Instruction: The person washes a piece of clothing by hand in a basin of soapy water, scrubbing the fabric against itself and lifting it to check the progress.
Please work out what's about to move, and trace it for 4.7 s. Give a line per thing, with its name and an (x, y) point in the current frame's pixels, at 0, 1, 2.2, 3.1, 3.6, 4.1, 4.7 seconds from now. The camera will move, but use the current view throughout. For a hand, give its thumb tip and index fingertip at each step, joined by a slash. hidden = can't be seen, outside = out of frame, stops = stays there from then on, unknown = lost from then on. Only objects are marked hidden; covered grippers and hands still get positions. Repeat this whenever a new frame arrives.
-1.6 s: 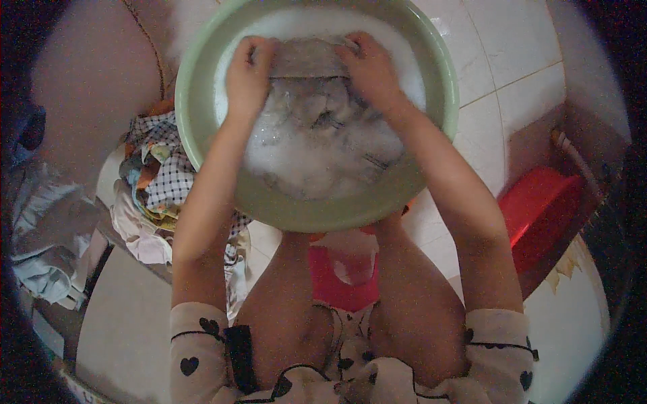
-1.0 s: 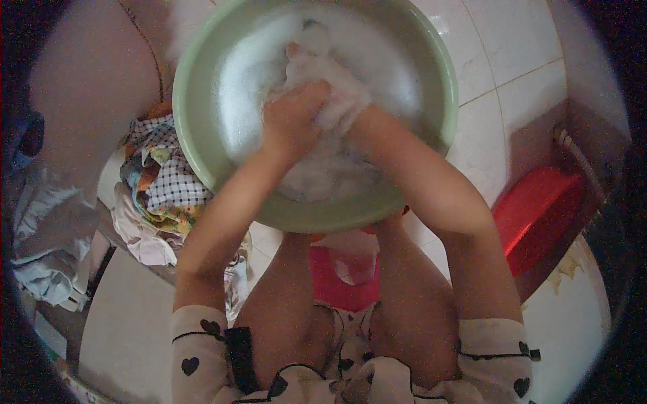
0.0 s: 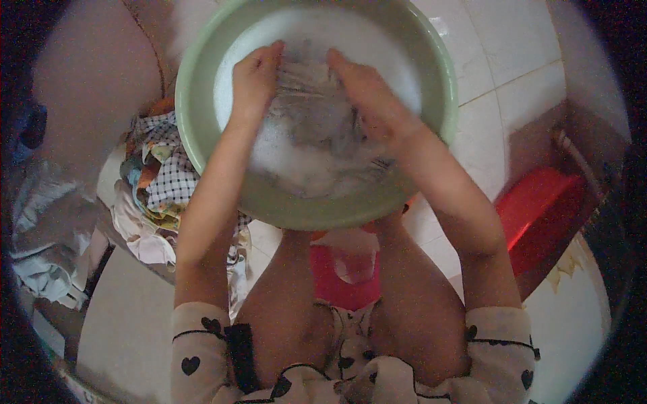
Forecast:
light grey denim garment: (318, 121) (316, 126) (311, 148) (322, 133) (314, 133) (311, 129) (323, 109)
left hand: (280, 53)/(282, 60) (303, 69)/(309, 65) (231, 187)/(235, 140) (262, 109)/(256, 109) (294, 79)/(288, 67) (293, 74)/(291, 75) (287, 69)/(278, 50)
right hand: (325, 67)/(318, 72) (291, 87)/(285, 80) (368, 133)/(370, 109) (366, 98)/(367, 80) (328, 75)/(337, 67) (279, 96)/(283, 84) (340, 51)/(344, 34)

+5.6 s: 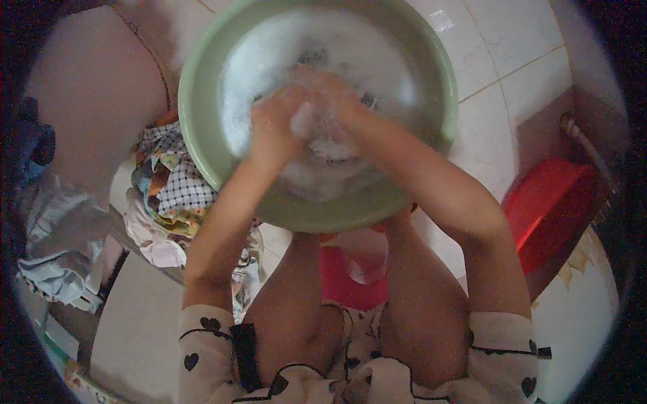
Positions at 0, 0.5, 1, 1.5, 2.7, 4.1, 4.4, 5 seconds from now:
light grey denim garment: (321, 131) (317, 120) (328, 122) (332, 143) (319, 123) (324, 129) (305, 135) (322, 139)
left hand: (315, 100)/(303, 94) (301, 86)/(287, 62) (306, 96)/(305, 77) (316, 93)/(318, 86) (299, 79)/(279, 58) (315, 94)/(314, 80) (295, 79)/(293, 60) (314, 73)/(312, 73)
right hand: (303, 74)/(289, 80) (327, 65)/(332, 44) (299, 75)/(287, 77) (317, 72)/(298, 87) (325, 65)/(322, 67) (314, 52)/(303, 56) (280, 92)/(278, 84) (307, 96)/(298, 99)

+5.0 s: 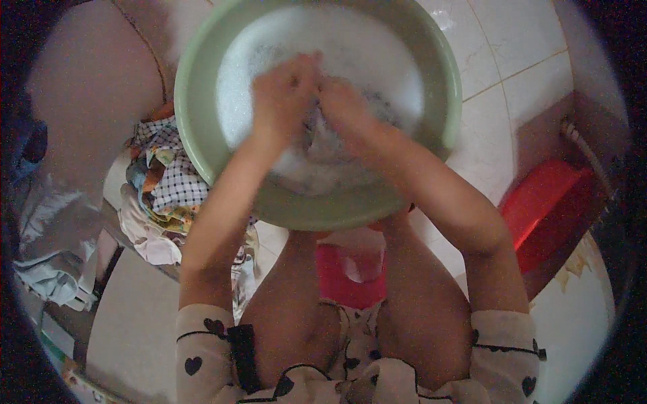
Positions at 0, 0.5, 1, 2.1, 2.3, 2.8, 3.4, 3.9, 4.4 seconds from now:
light grey denim garment: (321, 136) (319, 120) (311, 124) (318, 114) (319, 104) (340, 129) (314, 110) stops
left hand: (315, 68)/(312, 68) (289, 63)/(276, 47) (290, 72)/(288, 61) (270, 91)/(258, 62) (293, 82)/(274, 51) (294, 66)/(275, 46) (280, 57)/(285, 66) (303, 86)/(291, 79) (288, 86)/(284, 74)
right hand: (307, 91)/(297, 94) (336, 55)/(341, 41) (282, 113)/(280, 95) (385, 123)/(388, 94) (364, 143)/(364, 113) (335, 53)/(348, 47) (340, 59)/(326, 63) (328, 89)/(321, 73) (323, 88)/(319, 70)

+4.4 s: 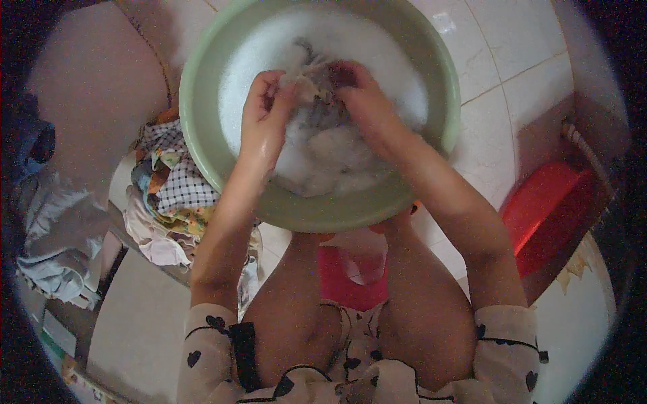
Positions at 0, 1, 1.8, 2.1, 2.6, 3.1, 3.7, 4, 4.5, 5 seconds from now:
light grey denim garment: (323, 116) (327, 121) (323, 137) (326, 121) (323, 131) (323, 136) (327, 121) (351, 126) (321, 128) (313, 119)
left hand: (295, 89)/(291, 78) (302, 75)/(297, 61) (325, 88)/(326, 78) (285, 73)/(279, 60) (291, 95)/(288, 84) (332, 74)/(319, 73) (300, 82)/(294, 69) (327, 96)/(325, 80) (311, 72)/(312, 78) (293, 128)/(306, 94)
right hand: (329, 92)/(325, 74) (341, 69)/(339, 48) (317, 92)/(311, 93) (333, 54)/(331, 55) (333, 82)/(333, 67) (320, 70)/(308, 74) (335, 67)/(342, 55) (332, 64)/(315, 67) (322, 70)/(307, 80) (358, 153)/(356, 110)

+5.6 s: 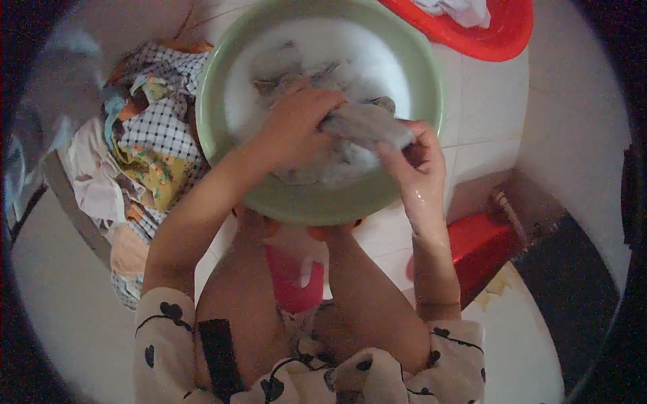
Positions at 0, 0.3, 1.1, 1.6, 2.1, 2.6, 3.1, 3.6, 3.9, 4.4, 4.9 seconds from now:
light grey denim garment: (339, 126) (320, 123) (304, 125) (314, 130) (325, 128) (348, 145) (415, 187) (323, 135) (308, 124) (353, 174) (324, 127)
left hand: (336, 135)/(343, 99) (330, 110)/(327, 92) (250, 156)/(249, 142) (274, 132)/(250, 95) (312, 147)/(321, 123) (298, 134)/(296, 104) (329, 169)/(345, 123) (307, 178)/(304, 130) (322, 177)/(322, 139) (289, 153)/(294, 111) (276, 172)/(289, 143)
right hand: (386, 150)/(399, 130) (338, 178)/(347, 157) (407, 184)/(416, 180) (354, 160)/(366, 137) (375, 160)/(389, 136) (404, 215)/(421, 179) (467, 296)/(492, 300) (399, 171)/(401, 151) (334, 179)/(350, 139) (459, 257)/(460, 170) (410, 177)/(427, 163)

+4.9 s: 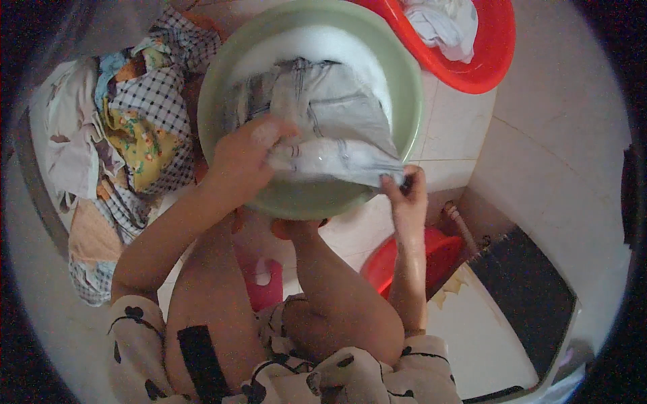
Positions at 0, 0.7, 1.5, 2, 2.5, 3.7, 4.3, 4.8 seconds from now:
light grey denim garment: (318, 126) (342, 158) (320, 136) (319, 131) (328, 161) (306, 123) (320, 118) (284, 122)
left hand: (269, 161)/(287, 135) (294, 158)/(292, 135) (301, 144)/(301, 117) (299, 150)/(303, 122) (310, 160)/(313, 136) (330, 93)/(335, 80) (322, 67)/(329, 44) (294, 69)/(296, 63)
right hand: (384, 179)/(400, 168) (440, 206)/(425, 173) (366, 188)/(370, 167) (365, 173)/(368, 152) (404, 160)/(385, 150) (332, 70)/(315, 67) (362, 89)/(360, 93) (317, 75)/(310, 74)

